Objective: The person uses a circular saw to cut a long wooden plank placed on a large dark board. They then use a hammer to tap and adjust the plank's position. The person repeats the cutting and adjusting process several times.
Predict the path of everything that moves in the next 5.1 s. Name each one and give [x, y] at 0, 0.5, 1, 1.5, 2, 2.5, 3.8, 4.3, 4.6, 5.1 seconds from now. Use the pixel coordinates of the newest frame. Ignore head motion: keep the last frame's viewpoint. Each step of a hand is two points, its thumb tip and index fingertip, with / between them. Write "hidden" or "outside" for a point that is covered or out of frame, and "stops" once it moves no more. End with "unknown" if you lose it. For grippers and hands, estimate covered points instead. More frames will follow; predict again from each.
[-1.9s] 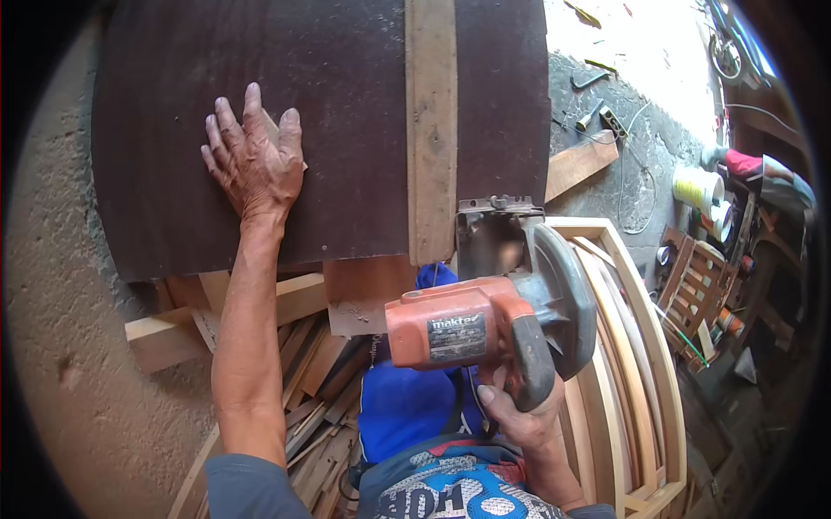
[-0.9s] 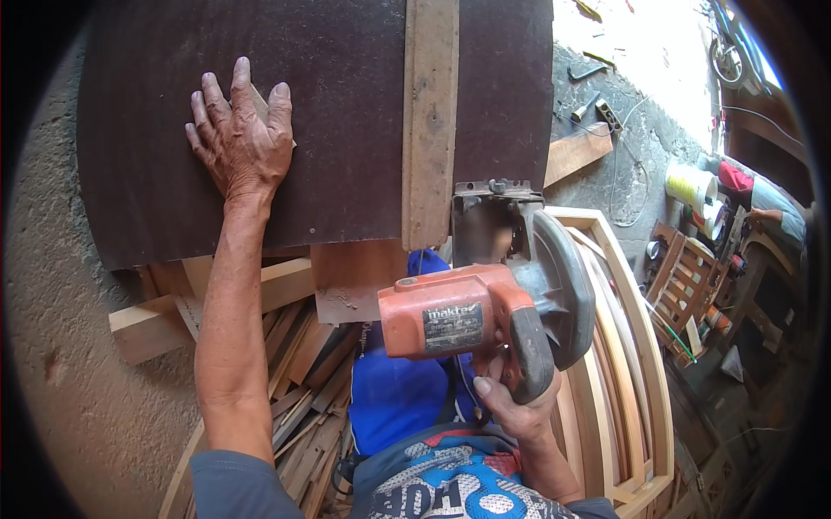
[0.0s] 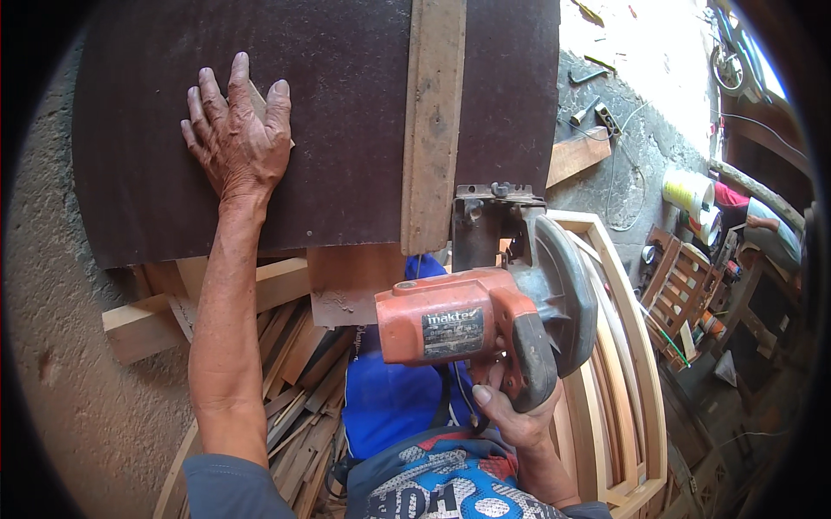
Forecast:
orange and grey circular saw: [493, 305] [490, 308] [492, 308] [488, 306] [486, 306] [487, 305] [517, 341] [561, 339] [551, 334] [543, 336]
right hand: [477, 388]/[499, 338] [471, 394]/[490, 350] [471, 392]/[491, 350] [464, 390]/[483, 350] [466, 386]/[487, 353] [467, 388]/[488, 360] [496, 422]/[509, 408] [534, 411]/[546, 399] [522, 409]/[539, 391] [518, 409]/[536, 386]

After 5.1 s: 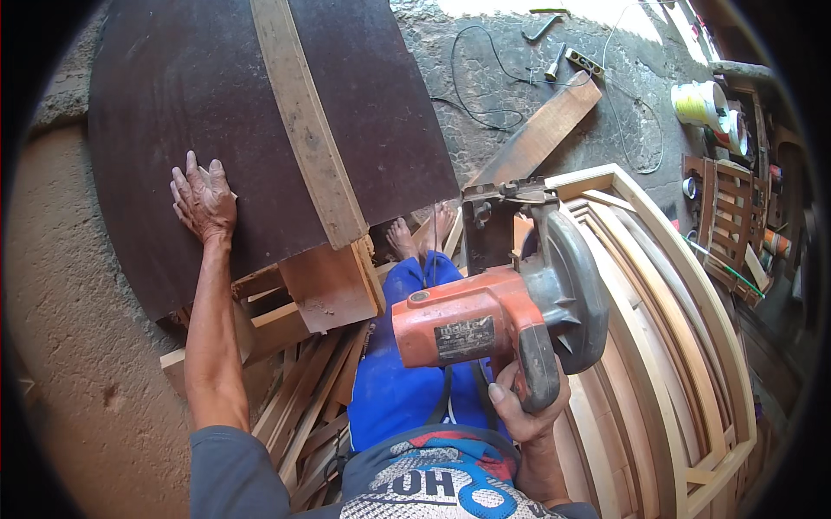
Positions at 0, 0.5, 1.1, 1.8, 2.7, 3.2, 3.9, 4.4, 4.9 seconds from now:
orange and grey circular saw: [506, 298] [506, 308] [519, 316] [485, 338] [494, 326] [542, 278] [572, 239] [577, 227] [626, 103]
right hand: [492, 387]/[514, 358] [489, 387]/[510, 351] [477, 390]/[495, 350] [463, 402]/[482, 354] [480, 391]/[499, 344] [529, 359]/[549, 336] [553, 338]/[568, 310] [569, 327]/[581, 298] [651, 211]/[654, 181]

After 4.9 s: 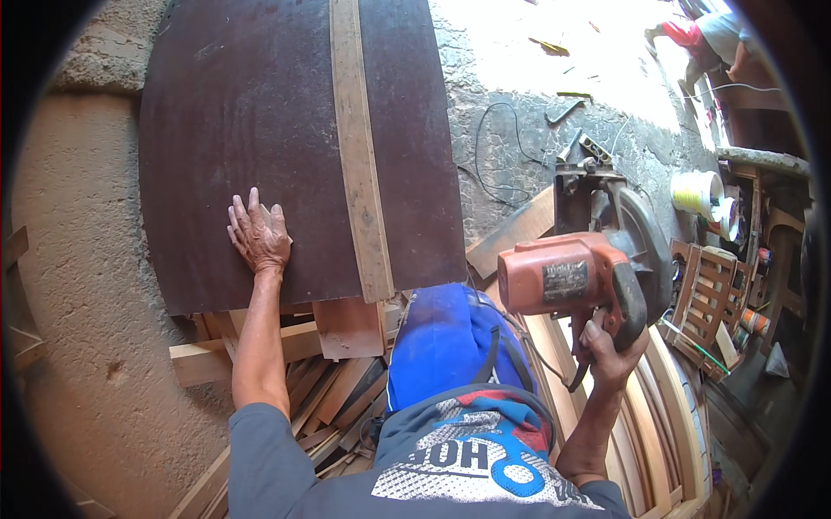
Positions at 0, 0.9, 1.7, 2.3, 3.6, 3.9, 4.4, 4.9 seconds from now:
orange and grey circular saw: [591, 259] [580, 38] [553, 44] [535, 70] [523, 77] stops
long wooden plank: [353, 123] [353, 123] [353, 123] [353, 123] [353, 123] [353, 123] [356, 69] [347, 68]
left hand: [277, 208]/[253, 189] [284, 220]/[260, 203] [318, 103]/[288, 111] [286, 126]/[254, 132] [339, 92]/[307, 96] [299, 116]/[295, 120] [359, 297]/[372, 298] [350, 303]/[357, 306]
right hand: [592, 324]/[602, 302] [605, 59]/[605, 56] [547, 50]/[540, 38] [532, 101]/[528, 97] [509, 118]/[498, 112] [483, 75]/[463, 67] [380, 96]/[363, 79] [384, 107]/[367, 86]

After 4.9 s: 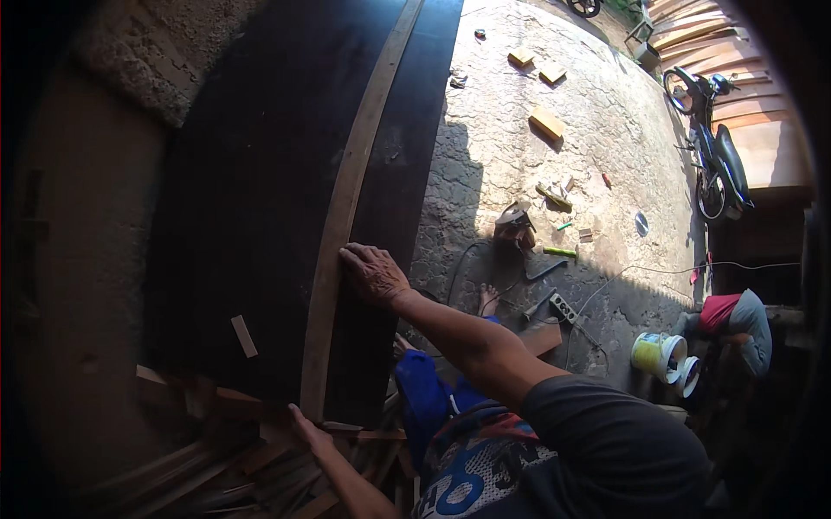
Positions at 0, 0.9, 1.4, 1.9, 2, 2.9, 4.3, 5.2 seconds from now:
long wooden plank: [345, 195] [337, 225] [415, 54] [415, 54] [415, 54] [415, 54] [415, 54] [317, 283]
left hand: [287, 405]/[294, 404] [287, 403]/[289, 398] [266, 394]/[257, 403] [329, 263]/[310, 241] [334, 251]/[316, 227] [329, 250]/[294, 223] [341, 261]/[316, 243] [288, 410]/[299, 405]
right hand: [350, 273]/[342, 250] [468, 338]/[465, 321] [514, 387]/[513, 383] [528, 388]/[521, 384] [532, 388]/[525, 384] [528, 311]/[525, 313] [494, 286]/[489, 282] [290, 297]/[261, 289]

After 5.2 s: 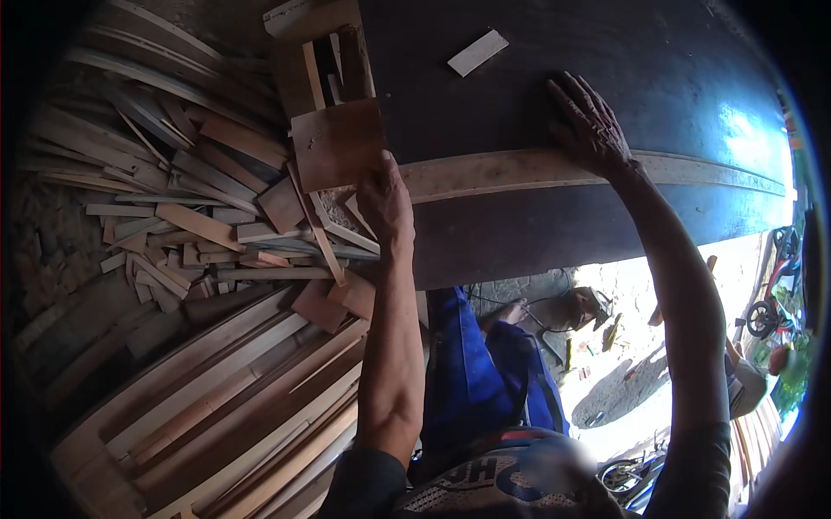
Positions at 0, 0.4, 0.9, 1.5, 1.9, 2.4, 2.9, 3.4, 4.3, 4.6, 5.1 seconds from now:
long wooden plank: [604, 166] [621, 166] [659, 167] [667, 169] [691, 164] [736, 170] [724, 147] [678, 163] hidden hidden [731, 160]
green-handled hammer: [570, 359] [570, 359] [570, 359] [570, 359] [570, 359] [570, 359] [570, 359] [570, 359] [570, 359] [569, 361] [592, 369]
left hand: [382, 152]/[384, 162] [385, 157]/[382, 159] [370, 158]/[367, 162] [343, 158]/[338, 163] [311, 132]/[304, 134] [147, 132]/[183, 117] [226, 82]/[236, 68] [362, 185]/[358, 173] [390, 157]/[377, 161] [447, 216]/[434, 219] [524, 265]/[516, 269]
right hand: [552, 122]/[553, 82] [549, 123]/[551, 82] [541, 124]/[545, 80] [633, 155]/[670, 159] [665, 164]/[641, 162] [764, 198]/[743, 178] [754, 169]/[734, 164] [615, 229]/[614, 214] [557, 347]/[559, 349] [565, 338]/[558, 341] [579, 380]/[579, 379]

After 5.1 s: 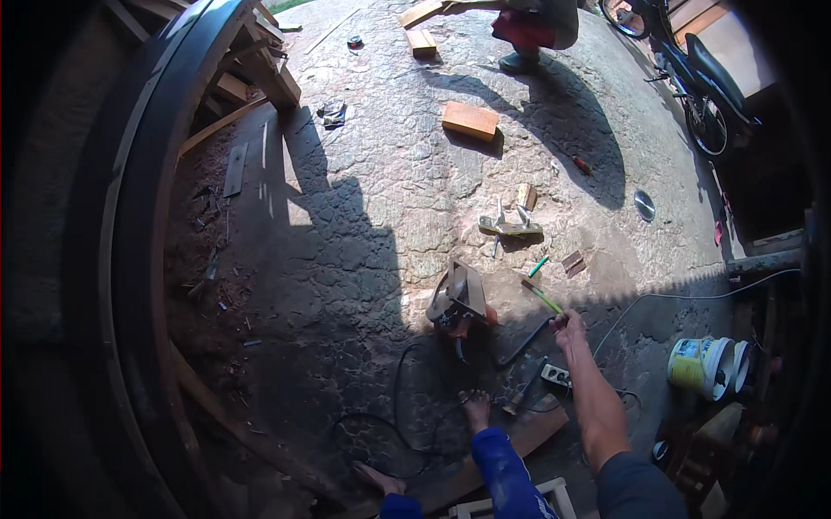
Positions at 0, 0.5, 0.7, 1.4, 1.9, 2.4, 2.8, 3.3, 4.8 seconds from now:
long wooden plank: [106, 234] [106, 234] [106, 234] hidden hidden hidden outside [139, 465] outside
green-handled hammer: [545, 300] [324, 498] outside hidden hidden hidden hidden outside hidden
left hand: [341, 487]/[352, 486] outside outside unknown
right hand: [566, 310]/[564, 308] [358, 491]/[347, 476] outside unknown

